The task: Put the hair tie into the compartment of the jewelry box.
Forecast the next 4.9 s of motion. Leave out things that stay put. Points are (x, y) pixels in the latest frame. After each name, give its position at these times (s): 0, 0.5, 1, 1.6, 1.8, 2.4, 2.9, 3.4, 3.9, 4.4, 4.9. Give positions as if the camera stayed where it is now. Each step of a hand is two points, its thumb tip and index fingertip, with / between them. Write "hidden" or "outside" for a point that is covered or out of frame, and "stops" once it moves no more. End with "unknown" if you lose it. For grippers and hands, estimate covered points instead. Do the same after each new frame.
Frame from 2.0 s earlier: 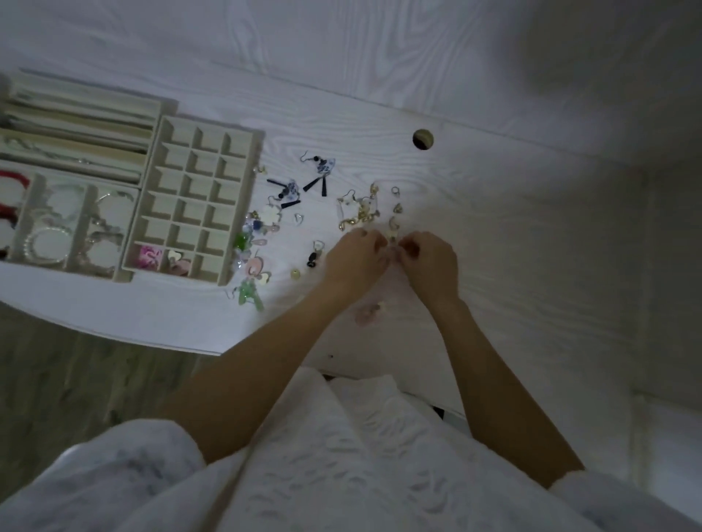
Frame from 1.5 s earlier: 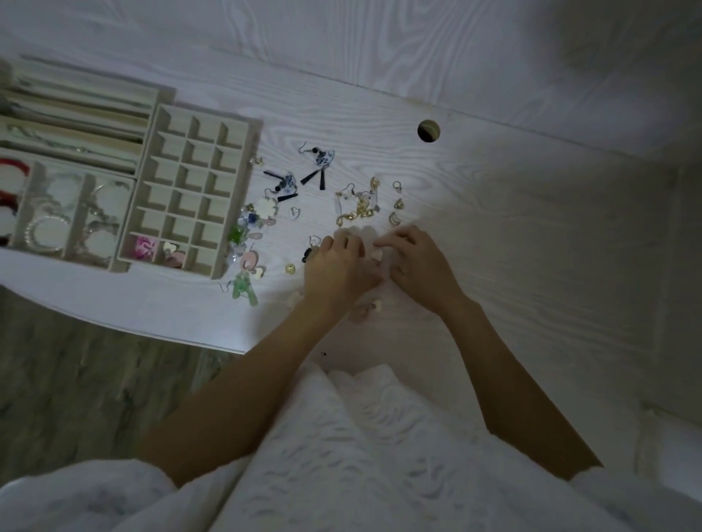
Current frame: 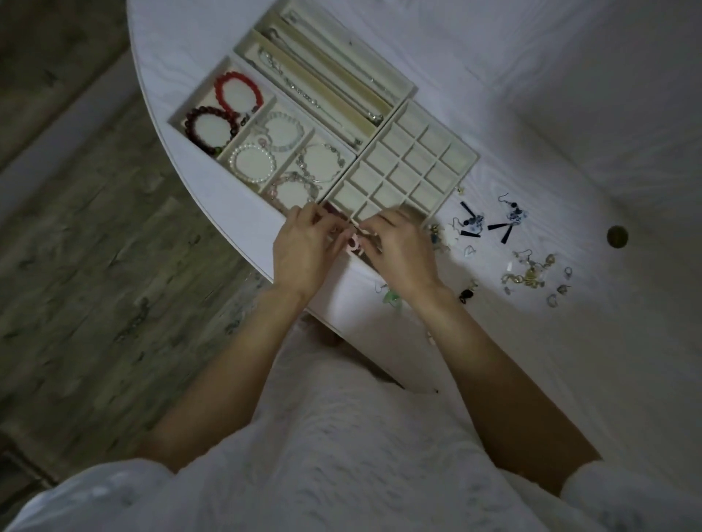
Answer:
pink oval earring with cream bow: (477, 366) (477, 366) (477, 366) (477, 366) (477, 366) (477, 366) (477, 366) (477, 366) (477, 366) (485, 356) (496, 349)
left hand: (346, 230)/(337, 226) (337, 248)/(347, 235) (334, 250)/(349, 233) (335, 249)/(349, 238) (342, 250)/(346, 243) (341, 251)/(347, 249) (333, 247)/(345, 240) (336, 248)/(350, 243) (434, 305)/(439, 294) (449, 363)/(464, 345) (487, 349)/(477, 341)
right hand: (362, 237)/(366, 228) (372, 244)/(370, 230) (365, 236)/(366, 238) (366, 241)/(366, 235) (362, 242)/(363, 236) (367, 240)/(366, 241) (373, 251)/(373, 239) (381, 243)/(375, 239) (494, 334)/(493, 317) (492, 359)/(498, 353) (504, 356)/(512, 345)

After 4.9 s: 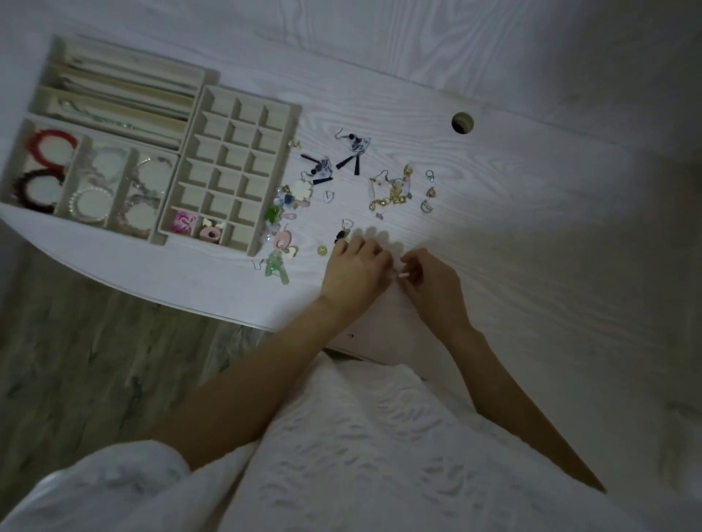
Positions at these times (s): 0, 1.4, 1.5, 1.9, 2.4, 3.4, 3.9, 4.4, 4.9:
pink oval earring with cream bow: (401, 274) (224, 238) (229, 239) (236, 240) (231, 242) (234, 239) stops
left hand: (383, 278)/(373, 274) (211, 259)/(222, 240) (216, 257)/(228, 240) (213, 253)/(228, 239) (210, 255)/(227, 236) (205, 248)/(228, 235) (207, 246)/(230, 233) (208, 242)/(232, 236) (213, 244)/(233, 235)
right hand: (400, 277)/(403, 263) (261, 231)/(252, 229) (250, 230)/(242, 225) (247, 226)/(243, 226) (231, 238)/(229, 233) (245, 229)/(240, 226) (244, 229)/(249, 212) (240, 229)/(248, 221) (251, 225)/(259, 225)

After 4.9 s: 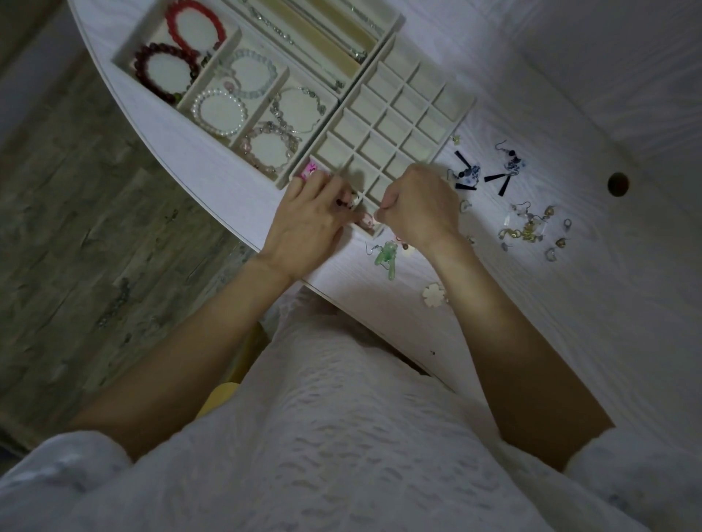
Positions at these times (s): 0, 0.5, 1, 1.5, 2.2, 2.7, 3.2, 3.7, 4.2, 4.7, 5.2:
pink oval earring with cream bow: (403, 242) (403, 242) (403, 242) (403, 242) (403, 242) (417, 234) (414, 215) (367, 218) (366, 215) (371, 220) (372, 223)
white flower earring with blue bead: hidden hidden hidden (444, 194) (471, 208) stops
left hand: (343, 215)/(359, 210) (343, 216)/(361, 214) (341, 217)/(362, 215) (382, 207)/(385, 198) (407, 223)/(411, 203) (412, 231)/(408, 223) (410, 212)/(408, 211) (363, 214)/(359, 211) (359, 223)/(353, 220) (341, 228)/(351, 211) (348, 231)/(365, 216)
right hand: (381, 206)/(388, 209) (377, 207)/(381, 205) (380, 208)/(378, 203) (461, 206)/(456, 198) (476, 220)/(478, 204) (417, 235)/(428, 234) (408, 232)/(406, 216) (374, 211)/(372, 200) (364, 207)/(363, 198) (391, 208)/(384, 203) (385, 220)/(388, 216)

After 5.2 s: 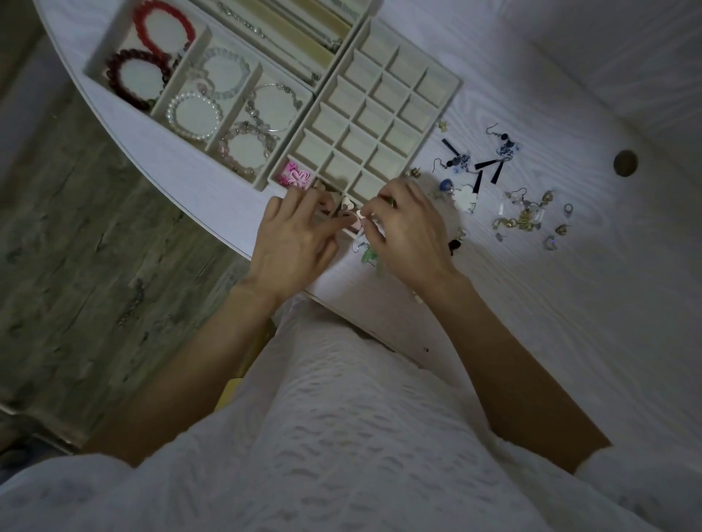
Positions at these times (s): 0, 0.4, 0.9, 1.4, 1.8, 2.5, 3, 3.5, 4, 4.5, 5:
white flower earring with blue bead: (461, 196) (461, 196) (461, 196) (461, 196) (463, 200) (433, 247) (351, 192) (363, 190) (363, 189) (363, 187) (369, 188)
left hand: (329, 230)/(348, 214) (326, 226)/(344, 216) (320, 223)/(340, 212) (344, 220)/(356, 212) (442, 199)/(450, 171) (431, 236)/(437, 230) (353, 189)/(350, 177) (356, 183)/(358, 167) (343, 201)/(362, 185) (356, 188)/(339, 180) (357, 183)/(351, 184)
right hand: (368, 217)/(372, 212) (366, 217)/(363, 210) (371, 198)/(358, 204) (450, 202)/(446, 191) (468, 205)/(473, 203) (455, 238)/(447, 240) (372, 196)/(375, 182) (383, 196)/(384, 171) (381, 192)/(385, 190) (366, 188)/(380, 189) (379, 189)/(384, 187)

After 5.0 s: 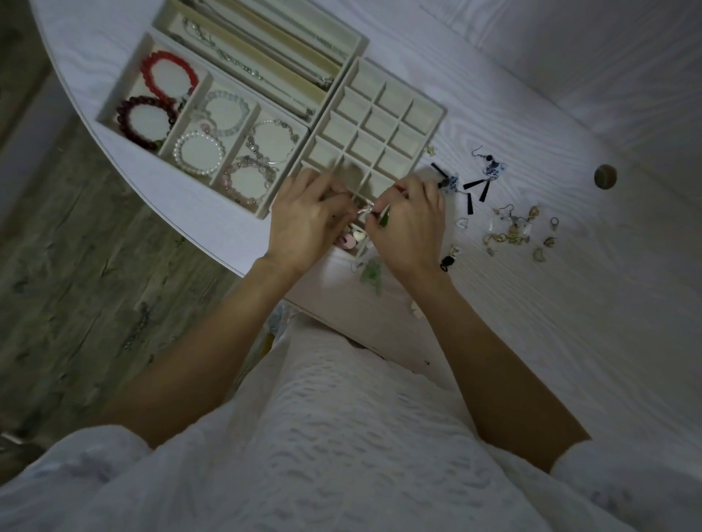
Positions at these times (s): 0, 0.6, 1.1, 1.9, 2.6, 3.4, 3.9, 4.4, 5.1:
white flower earring with blue bead: (417, 308) (417, 308) (417, 308) (417, 308) (427, 295) (338, 216) (362, 214) (373, 208) (368, 214)
left hand: (353, 208)/(347, 209) (345, 223)/(346, 223) (341, 215)/(356, 213) (387, 248)/(400, 245) (420, 295)/(425, 285) (332, 220)/(334, 204) (355, 211)/(347, 214) (361, 227)/(356, 228) (356, 223)/(359, 215)
right hand: (374, 212)/(379, 210) (380, 212)/(387, 211) (386, 216)/(389, 219) (455, 297)/(463, 283) (443, 295)/(447, 287) (395, 203)/(383, 190) (366, 214)/(366, 201) (379, 187)/(373, 183) (381, 202)/(376, 193)

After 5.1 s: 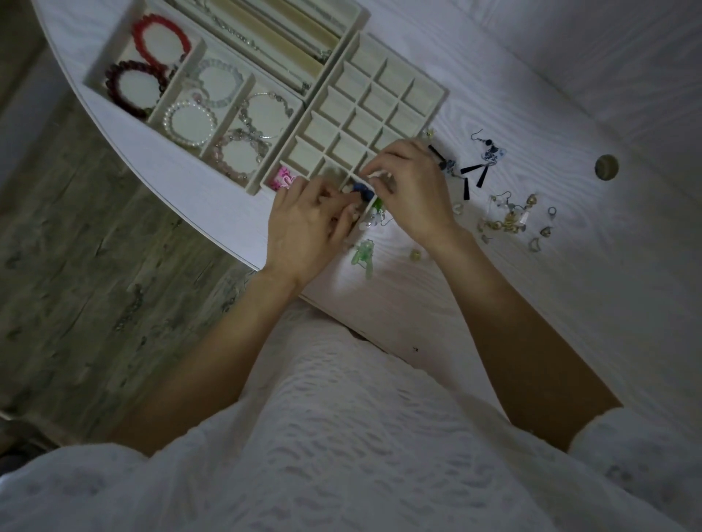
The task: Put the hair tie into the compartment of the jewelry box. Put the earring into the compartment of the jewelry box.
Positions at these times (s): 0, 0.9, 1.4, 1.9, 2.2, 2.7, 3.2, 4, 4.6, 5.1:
left hand: (347, 201)/(352, 194) (344, 220)/(350, 208) (341, 225)/(351, 216) (342, 218)/(352, 205) (342, 212)/(350, 204) (328, 208)/(338, 196) (330, 209)/(349, 184) (332, 206)/(338, 187) (336, 216)/(344, 199) (382, 224)/(384, 209)
right hand: (376, 182)/(370, 172) (358, 186)/(351, 181) (350, 179)/(349, 171) (356, 186)/(354, 177) (358, 189)/(355, 179) (365, 191)/(357, 173) (369, 199)/(373, 204) (364, 195)/(359, 183) (376, 208)/(369, 201) (447, 231)/(440, 217)

